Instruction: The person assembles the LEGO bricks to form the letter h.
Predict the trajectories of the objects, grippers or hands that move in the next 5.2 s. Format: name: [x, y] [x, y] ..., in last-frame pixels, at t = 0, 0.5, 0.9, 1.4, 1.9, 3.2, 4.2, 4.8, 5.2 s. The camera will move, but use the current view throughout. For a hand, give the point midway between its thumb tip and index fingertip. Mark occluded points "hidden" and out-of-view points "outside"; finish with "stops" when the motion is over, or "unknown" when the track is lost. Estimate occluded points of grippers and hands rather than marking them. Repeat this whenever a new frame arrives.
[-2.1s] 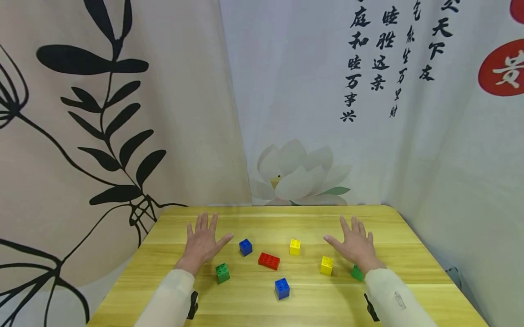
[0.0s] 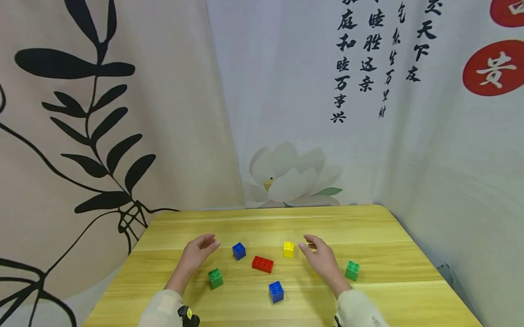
green square brick: [215, 278] [215, 278] [215, 278] [215, 278] [215, 278] [217, 278] [217, 277] [224, 271] [238, 264]
blue square brick: [276, 292] [276, 292] [276, 292] [276, 292] [276, 292] [275, 290] [271, 281] stops
left hand: [212, 238] [211, 245] [209, 253] [209, 260] [210, 265] [209, 276] [210, 277] [218, 268] [232, 262]
right hand: [297, 239] [290, 248] [282, 257] [276, 272] [274, 279] [271, 286] [267, 280] stops

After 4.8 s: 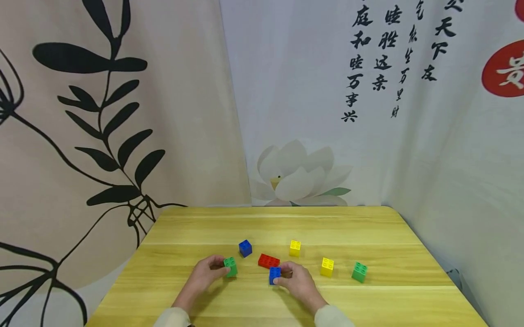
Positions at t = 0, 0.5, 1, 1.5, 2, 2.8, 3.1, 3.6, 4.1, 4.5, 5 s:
green square brick: [231, 267] [244, 262] [257, 258] [265, 261] [270, 264] [272, 268] stops
left hand: [225, 264] [238, 259] [251, 255] [259, 258] [264, 262] [267, 265] stops

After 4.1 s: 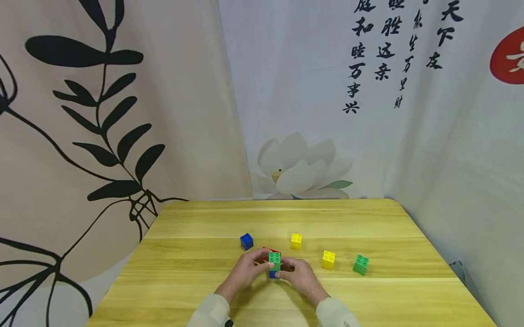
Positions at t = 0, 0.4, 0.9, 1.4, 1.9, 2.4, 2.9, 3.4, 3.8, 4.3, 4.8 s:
green square brick: [275, 262] [275, 261] [273, 262] [263, 262] [250, 261] [240, 260] stops
blue square brick: [273, 274] [274, 275] [273, 275] [263, 274] [250, 274] [240, 272] stops
left hand: [270, 258] [269, 258] [267, 259] [257, 258] [244, 257] [234, 255] [236, 245] [250, 231] [265, 230] [289, 236] [305, 246]
right hand: [271, 267] [270, 268] [270, 268] [275, 267] [285, 261] [293, 257] [302, 250] [318, 238] [334, 235] [354, 241] [363, 253]

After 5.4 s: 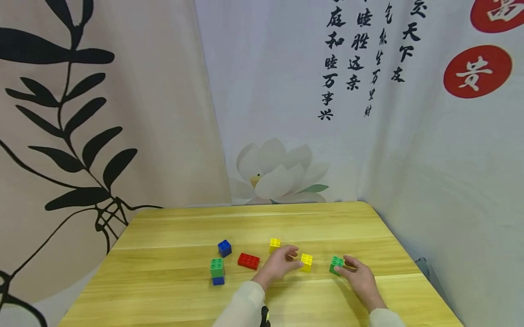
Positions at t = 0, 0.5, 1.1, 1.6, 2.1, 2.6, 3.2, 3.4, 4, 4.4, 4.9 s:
yellow square brick: [306, 263] [306, 263] [305, 263] [300, 265] [296, 267] stops
green square brick: [337, 265] [336, 264] [334, 264] [325, 262] [308, 254] [300, 256] [297, 258] stops
left hand: [296, 256] [299, 256] [299, 260] [292, 264] stops
right hand: [335, 261] [333, 261] [330, 262] [322, 258] [305, 251] [296, 253] [293, 256] stops

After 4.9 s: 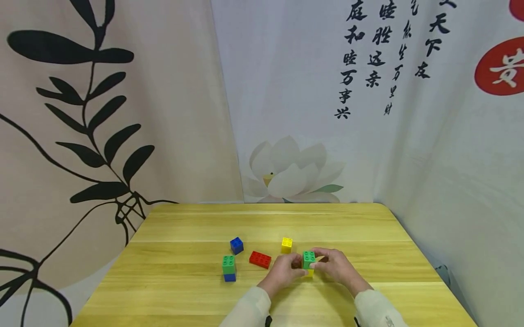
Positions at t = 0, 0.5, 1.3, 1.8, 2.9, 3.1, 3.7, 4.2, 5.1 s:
left hand: [301, 267] [302, 267] [299, 265] [295, 258] [276, 228] [271, 226] [247, 222] [233, 224] [219, 245]
right hand: [305, 258] [305, 258] [308, 259] [311, 253] [307, 231] [301, 230] [279, 230] [267, 241] [262, 256]

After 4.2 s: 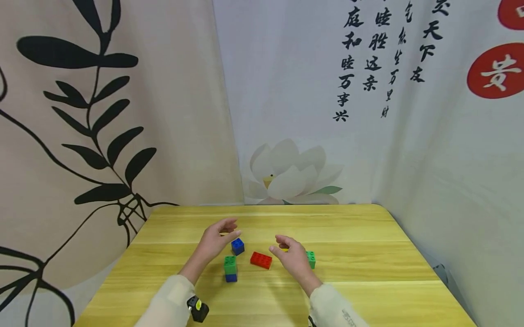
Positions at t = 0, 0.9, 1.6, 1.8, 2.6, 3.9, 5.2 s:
green square brick: [230, 265] [230, 265] [230, 265] [230, 265] [230, 265] [249, 263] [282, 260]
blue square brick: [232, 278] [232, 278] [232, 278] [232, 278] [231, 278] [249, 276] [281, 272]
red rectangular brick: [261, 260] [261, 260] [261, 260] [261, 260] [262, 260] [267, 241] [301, 240]
left hand: [235, 224] [220, 245] [224, 257] [224, 258] [225, 261] [242, 258] [276, 255]
right hand: [268, 241] [263, 256] [262, 259] [262, 259] [262, 262] [268, 243] [303, 241]

